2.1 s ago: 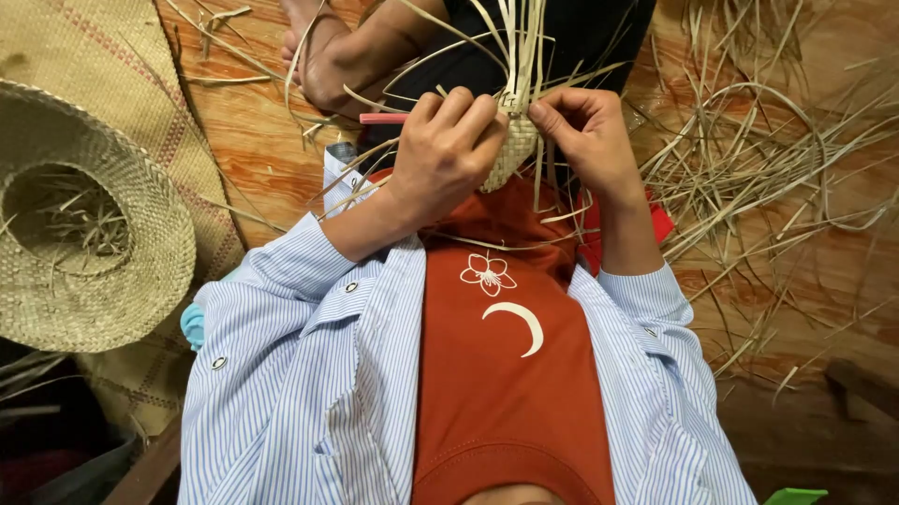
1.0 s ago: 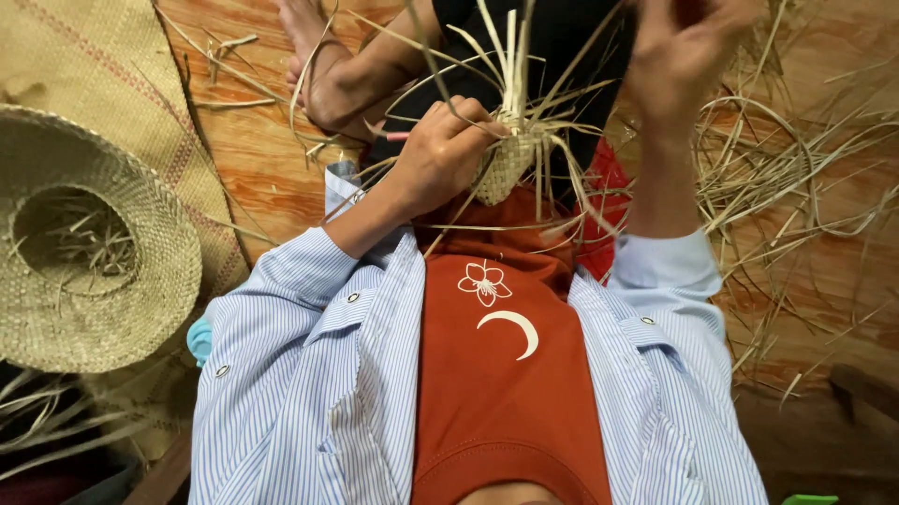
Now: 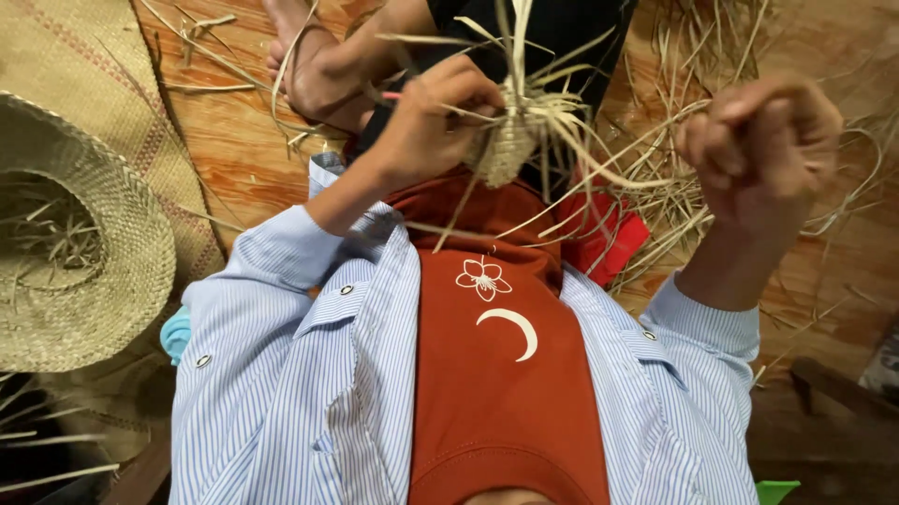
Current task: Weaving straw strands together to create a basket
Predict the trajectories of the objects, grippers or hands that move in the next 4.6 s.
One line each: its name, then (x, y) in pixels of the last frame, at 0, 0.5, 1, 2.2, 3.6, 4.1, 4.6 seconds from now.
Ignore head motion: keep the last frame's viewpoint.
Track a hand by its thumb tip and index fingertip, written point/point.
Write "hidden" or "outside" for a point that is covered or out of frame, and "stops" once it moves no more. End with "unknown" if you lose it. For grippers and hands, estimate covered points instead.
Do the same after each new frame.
small unfinished woven straw basket: (508, 142) (460, 119) (473, 128) (512, 124) (522, 141) stops
thin pink-handled weaving tool: (395, 95) (337, 61) (377, 71) (407, 90) (426, 102) stops
left hand: (483, 115)/(497, 104) (456, 102)/(450, 84) (476, 101)/(477, 94) (521, 107)/(500, 103) (506, 121)/(523, 120) stops
right hand: (766, 112)/(729, 118) (487, 116)/(488, 106) (505, 110)/(504, 107) (779, 96)/(765, 81) (565, 132)/(573, 138) (560, 136)/(567, 136) (580, 142)/(567, 128)

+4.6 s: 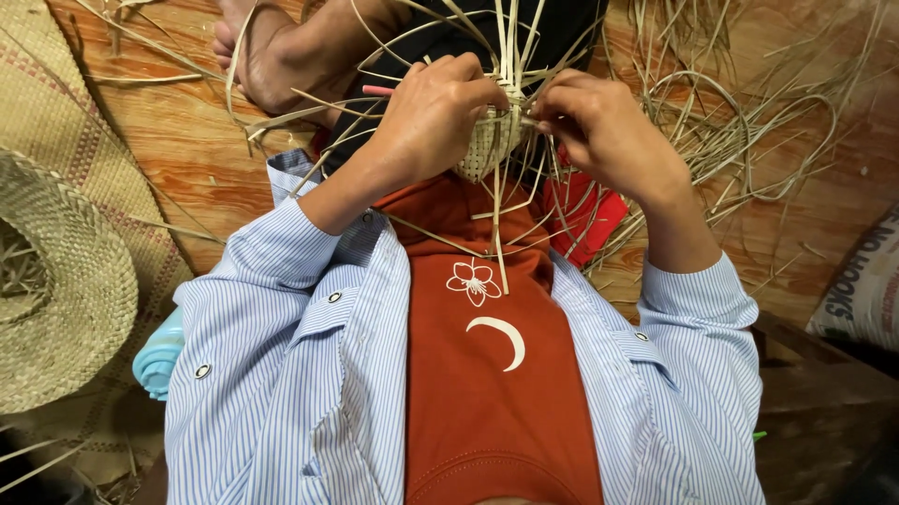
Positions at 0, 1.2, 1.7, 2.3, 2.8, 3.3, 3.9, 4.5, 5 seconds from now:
small unfinished woven straw basket: (493, 135) (490, 141) (483, 144) (485, 145) (494, 140) (491, 143) (472, 147) (465, 153) (467, 156)
thin pink-handled weaving tool: (382, 91) (380, 94) (380, 99) (377, 95) (363, 124) (365, 119) hidden hidden hidden
left hand: (475, 110)/(496, 109) (484, 111)/(497, 109) (469, 114)/(494, 115) (465, 115)/(490, 121) (492, 128)/(474, 115) (478, 114)/(471, 107) (473, 116)/(482, 99) (474, 111)/(477, 110) (480, 116)/(487, 115)
right hand: (553, 131)/(538, 116) (528, 122)/(535, 120) (534, 136)/(546, 141) (532, 135)/(528, 129) (524, 120)/(525, 118) (525, 120)/(520, 111) (505, 114)/(504, 99) (500, 120)/(509, 102) (500, 128)/(508, 108)

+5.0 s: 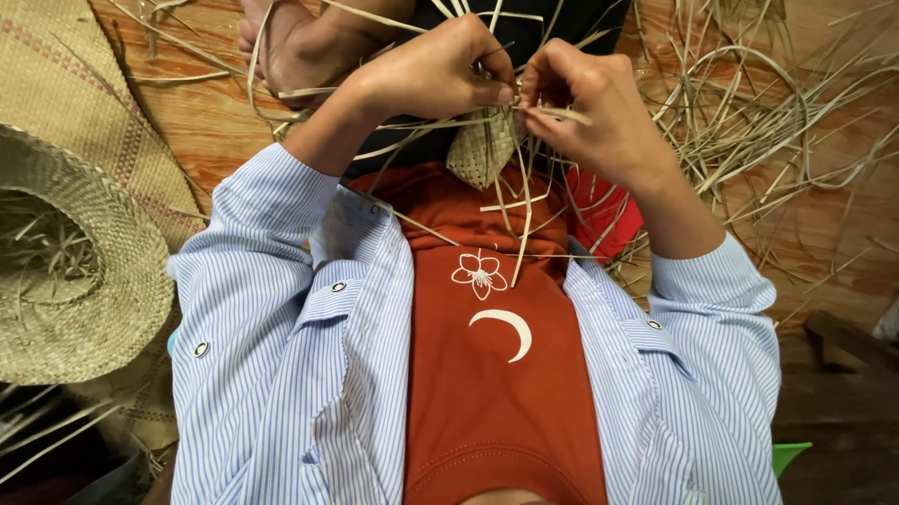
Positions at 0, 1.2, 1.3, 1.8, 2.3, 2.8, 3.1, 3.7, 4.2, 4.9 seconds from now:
small unfinished woven straw basket: (485, 143) (479, 138) (474, 132) (486, 119) (494, 119) (500, 138) (497, 137) (492, 138) stops
thin pink-handled weaving tool: hidden hidden hidden (494, 277) (418, 185) (369, 125) (317, 123) (235, 119) (181, 117) hidden
left hand: (498, 99)/(506, 98) (487, 89)/(491, 82) (492, 81)/(497, 62) (489, 222)/(516, 224) (492, 96)/(480, 98) (484, 136)/(478, 99) (344, 80)/(358, 13) (268, 66)/(253, 75) (252, 77)/(241, 58) (481, 119)/(468, 107)
right hand: (519, 112)/(527, 90) (502, 104)/(509, 58) (504, 107)/(504, 49) (543, 109)/(552, 37) (531, 72)/(527, 81) (526, 115)/(531, 119) (538, 114)/(538, 115) (534, 114)/(531, 116) (526, 118)/(523, 117) (523, 137)/(524, 123)

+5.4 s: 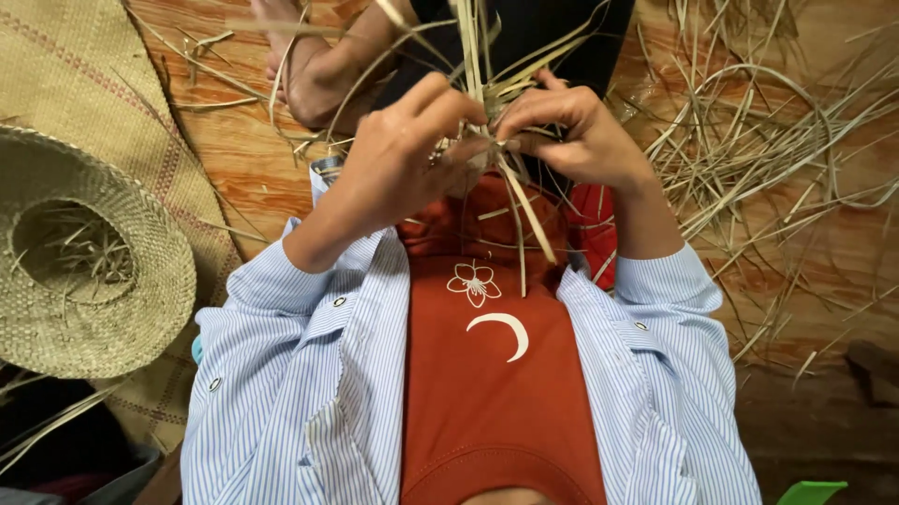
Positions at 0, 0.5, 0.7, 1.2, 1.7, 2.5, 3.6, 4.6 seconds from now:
small unfinished woven straw basket: (472, 157) (459, 168) (458, 169) (459, 151) (460, 166) (474, 167) (454, 169) (495, 126)
thin pink-handled weaving tool: hidden hidden hidden (372, 172) (413, 163) hidden (343, 129) (348, 145)
left hand: (481, 145)/(473, 122) (460, 155)/(435, 141) (459, 161)/(439, 154) (480, 196)/(478, 185) (448, 159)/(438, 156) (467, 212)/(460, 194) (455, 127)/(452, 123) (462, 120)/(450, 109)
right hand: (512, 153)/(503, 146) (505, 155)/(489, 142) (503, 154)/(496, 140) (499, 144)/(493, 134) (499, 149)/(494, 142) (511, 178)/(521, 183) (491, 142)/(483, 124) (535, 106)/(528, 108)

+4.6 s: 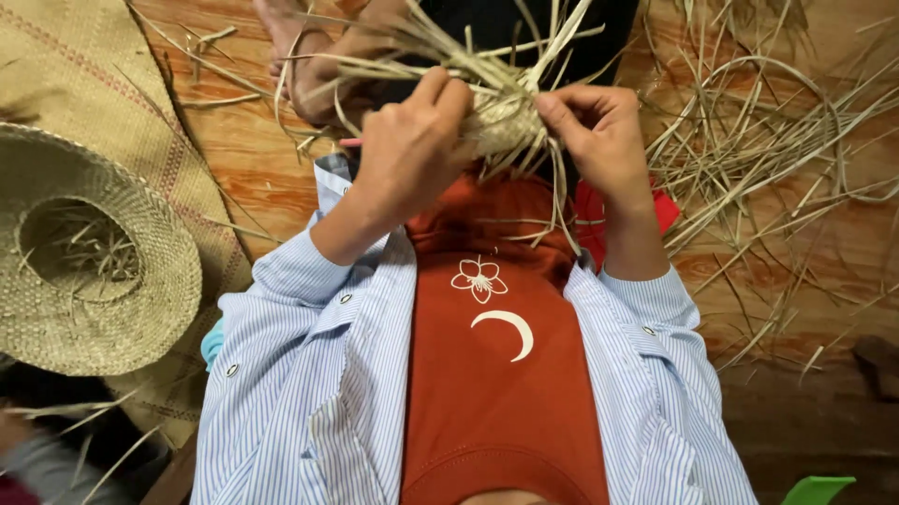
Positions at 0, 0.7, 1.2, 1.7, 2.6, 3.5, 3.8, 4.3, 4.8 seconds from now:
small unfinished woven straw basket: (500, 123) (510, 96) (511, 84) (524, 38) (535, 48) (533, 64) (525, 63) (517, 57) (522, 51)
thin pink-handled weaving tool: (353, 142) hidden hidden hidden hidden (418, 133) (414, 145) (426, 160) (419, 129)
left hand: (467, 117)/(454, 106) (460, 99)/(480, 73) (486, 134)/(490, 57) (505, 104)/(475, 58) (523, 93)/(526, 62) (523, 91)/(544, 67) (526, 91)/(532, 75) (525, 92)/(541, 65) (513, 93)/(531, 74)
right hand: (541, 103)/(533, 105) (568, 81)/(561, 64) (512, 152)/(522, 107) (651, 30)/(643, 25) (589, 64)/(589, 37) (571, 57)/(561, 54) (563, 62)/(553, 60) (566, 64)/(555, 67) (570, 59)/(559, 70)

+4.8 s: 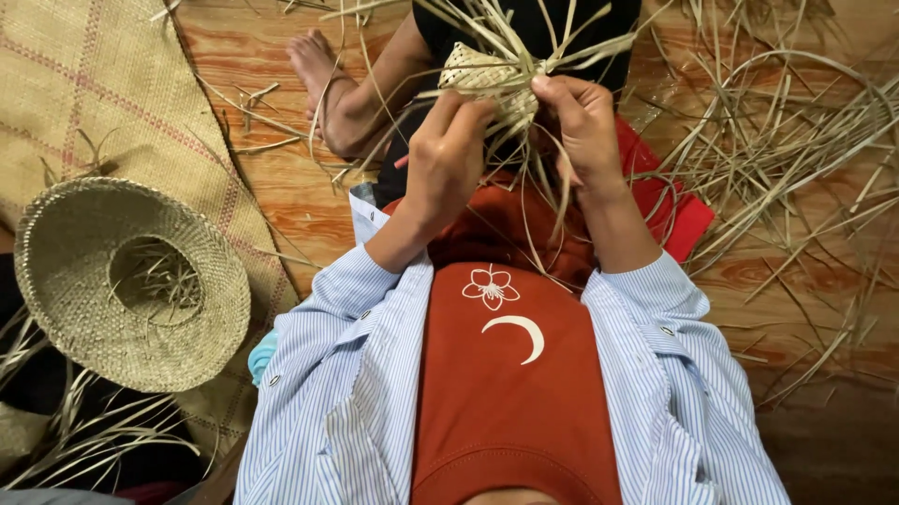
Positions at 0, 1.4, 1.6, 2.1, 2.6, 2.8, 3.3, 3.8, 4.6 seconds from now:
small unfinished woven straw basket: (492, 83) (464, 78) (470, 74) (475, 72) (478, 75) (482, 74) stops
thin pink-handled weaving tool: (402, 161) (391, 145) (398, 148) (404, 145) (399, 143) (396, 138) (392, 135) stops
left hand: (485, 121)/(497, 102) (475, 96)/(479, 85) (482, 101)/(481, 91) (489, 100)/(489, 88) (483, 104)/(486, 95) (471, 103)/(487, 94) (467, 107)/(487, 85) (462, 109)/(483, 93) (467, 108)/(481, 97)
right hand: (541, 84)/(532, 95) (520, 71)/(522, 72) (526, 77)/(532, 74) (536, 78)/(535, 72) (539, 78)/(538, 74) (539, 78)/(537, 74) (533, 76)/(531, 72) (534, 76)/(537, 71) (536, 84)/(535, 78)

